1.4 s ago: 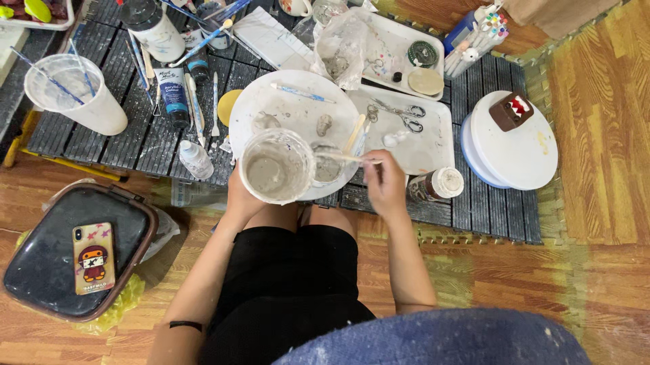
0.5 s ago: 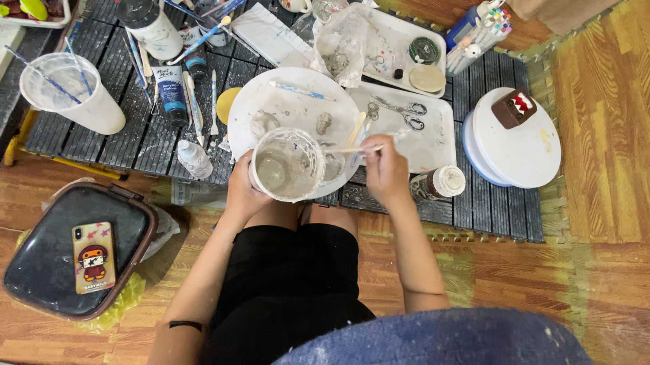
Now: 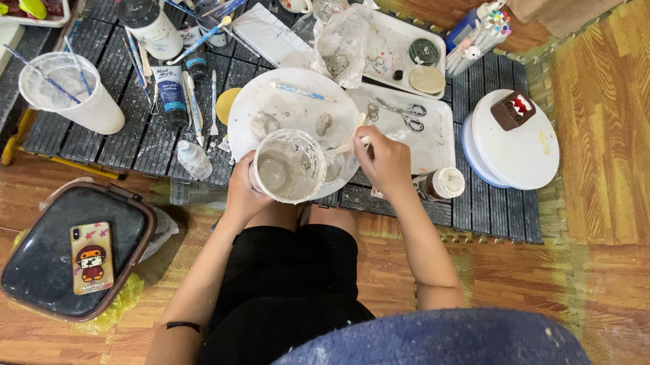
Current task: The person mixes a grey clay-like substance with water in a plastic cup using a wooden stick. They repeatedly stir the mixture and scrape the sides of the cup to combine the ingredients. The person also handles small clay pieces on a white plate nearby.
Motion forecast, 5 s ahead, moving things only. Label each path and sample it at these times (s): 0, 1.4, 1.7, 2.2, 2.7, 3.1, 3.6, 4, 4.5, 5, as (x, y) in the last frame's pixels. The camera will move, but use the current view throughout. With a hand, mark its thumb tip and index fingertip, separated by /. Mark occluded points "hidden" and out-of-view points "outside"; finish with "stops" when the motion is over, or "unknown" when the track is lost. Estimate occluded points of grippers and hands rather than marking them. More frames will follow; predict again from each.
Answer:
tall clay-smeared plastic cup: (288, 166) (289, 172) (287, 171) (270, 173) (268, 165) (271, 171) (281, 191) (277, 198) (263, 194) (262, 195)
wooden stirring stick: (345, 148) (352, 157) (347, 164) (345, 181) (351, 169) (349, 172) (339, 175) stops
left hand: (285, 190)/(260, 153) (284, 191)/(260, 155) (286, 190)/(261, 156) (283, 192)/(258, 155) (279, 190)/(259, 155) (277, 187)/(256, 153) (274, 182)/(262, 159) (268, 179)/(260, 163) (273, 189)/(261, 163) (276, 196)/(258, 160)
right hand: (356, 141)/(359, 137) (370, 147)/(363, 151) (361, 176)/(357, 173) (363, 185)/(356, 183) (370, 178)/(360, 175) (373, 174)/(363, 174) (353, 184)/(349, 179) (365, 186)/(354, 182) stops

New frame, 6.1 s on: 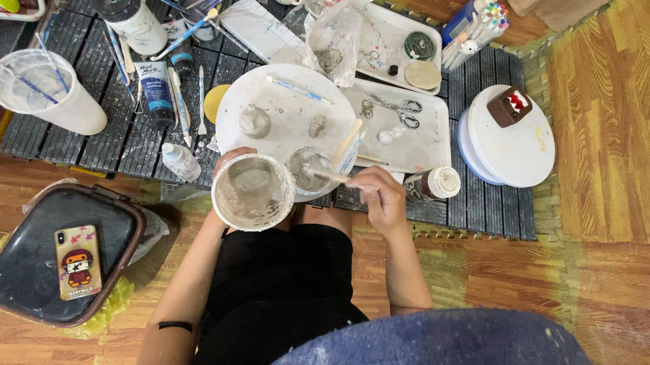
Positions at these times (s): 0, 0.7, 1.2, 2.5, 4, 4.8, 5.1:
wooden stirring stick: (336, 177) (330, 182) (328, 165) (344, 170) (338, 181) (332, 179) (331, 169)
left hand: (263, 187)/(245, 158) (248, 178)/(242, 156) (261, 187)/(247, 156) (264, 186)/(247, 157) (259, 179)/(247, 155) stops
right hand: (363, 184)/(348, 182) (374, 172)/(350, 179) (364, 170)/(342, 171) (354, 170)/(348, 170) (349, 177)/(342, 177) (339, 175)/(334, 176) (337, 168)/(333, 166)

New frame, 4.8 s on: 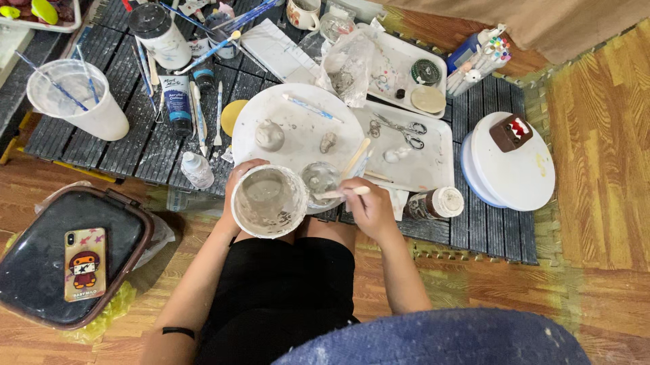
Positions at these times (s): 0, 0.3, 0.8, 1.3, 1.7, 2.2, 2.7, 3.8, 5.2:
wooden stirring stick: (341, 193) (342, 184) (345, 180) (347, 180) (354, 178) (355, 179) (353, 190) (366, 186) (371, 183)
right hand: (348, 189)/(343, 189) (347, 182)/(343, 180) (352, 178)/(345, 180) (348, 179)/(344, 177) (359, 167)/(353, 175) (370, 178)/(362, 177) (355, 192)/(351, 188) (365, 181)/(360, 182) (364, 180)/(359, 179)

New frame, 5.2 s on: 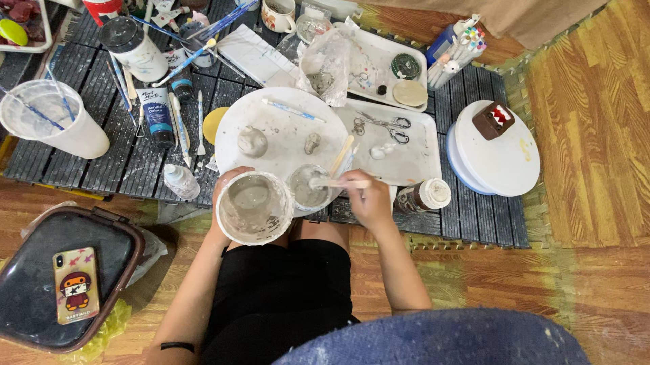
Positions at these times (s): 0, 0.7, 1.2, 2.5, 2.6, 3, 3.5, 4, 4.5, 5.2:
tall clay-smeared plastic cup: (254, 207) (254, 209) (261, 206) (257, 206) (257, 206) (237, 195) (110, 249) (193, 237) (224, 219) (237, 223)
wooden stirring stick: (340, 184) (340, 178) (339, 186) (326, 140) (326, 140) (326, 140) (326, 140) (326, 140) (326, 140) (339, 145)
small cup of grey clay mixture: (309, 188) (309, 188) (309, 188) (303, 169) (302, 169) (301, 165) (309, 164) (314, 157) (313, 164) (313, 164)
left hand: (259, 198)/(245, 174) (263, 203)/(244, 174) (262, 199)/(250, 174) (262, 203)/(247, 173) (258, 196)/(248, 173) (258, 210)/(250, 188) (193, 236)/(179, 220) (251, 254)/(244, 237) (274, 246)/(265, 218) (258, 225)/(246, 196)
right hand: (349, 179)/(344, 178) (344, 178)/(342, 178) (349, 193)/(348, 180) (307, 195)/(328, 170) (305, 193)/(325, 171) (321, 186)/(327, 175) (309, 192)/(317, 186) (326, 181)/(328, 174) (351, 117)/(351, 107) (367, 140)/(362, 144)

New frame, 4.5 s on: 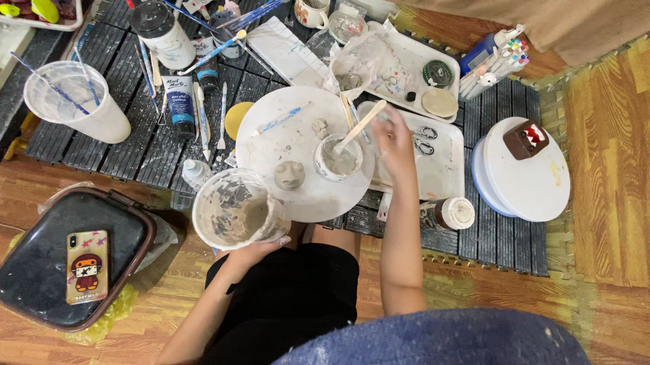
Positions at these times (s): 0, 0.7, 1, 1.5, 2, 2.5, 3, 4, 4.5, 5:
tall clay-smeared plastic cup: (238, 210) (251, 216) (248, 213) (246, 207) (240, 201) (237, 193) (279, 210) (289, 212) (298, 210) (293, 214)
wooden stirring stick: (361, 126) (367, 156) (363, 152) (362, 160) (355, 147) (371, 157) (386, 163) (304, 209) hidden hidden
left hand: (285, 241)/(278, 212) (272, 219)/(262, 190) (271, 220)/(262, 189) (270, 225)/(258, 193) (271, 215)/(258, 181) (267, 218)/(251, 182) (270, 199)/(257, 170) (271, 207)/(258, 175) stops
right hand: (375, 118)/(376, 108) (390, 143)/(384, 147) (383, 143)/(378, 142) (376, 151)/(373, 148) (371, 140)/(367, 139) (394, 151)/(389, 151) (420, 177)/(407, 178) (301, 212)/(308, 214) (319, 220)/(317, 219) (309, 225)/(302, 226)

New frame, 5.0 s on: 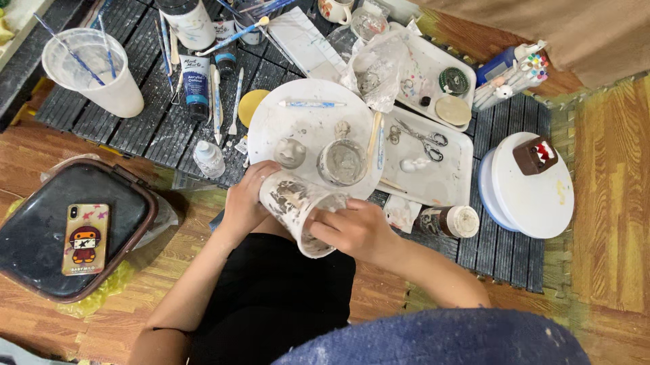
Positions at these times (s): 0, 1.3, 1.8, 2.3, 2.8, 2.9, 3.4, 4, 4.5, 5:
tall clay-smeared plastic cup: (303, 210) (302, 214) (305, 154) (313, 121) (332, 121) (335, 122) (343, 126) (334, 119) (336, 129) (331, 125)
wooden stirring stick: hidden (330, 214) (380, 173) (393, 161) (381, 178) (382, 180) (378, 184) (384, 177) (369, 169) (361, 170)
left hand: (282, 199)/(278, 169) (279, 191)/(275, 169) (270, 141)/(273, 109) (267, 103)/(287, 74) (292, 82)/(314, 68) (294, 83)/(320, 70) (312, 83)/(331, 78) (290, 82)/(317, 64) (289, 92)/(317, 73) (286, 88)/(314, 69)
right hand: (322, 222)/(316, 222) (325, 218)/(330, 220) (406, 186)/(410, 192) (425, 182)/(432, 184) (404, 191)/(410, 190) (402, 192)/(408, 190) (391, 192)/(392, 186) (406, 186)/(407, 186) (352, 155)/(357, 155) (370, 178)/(370, 182)

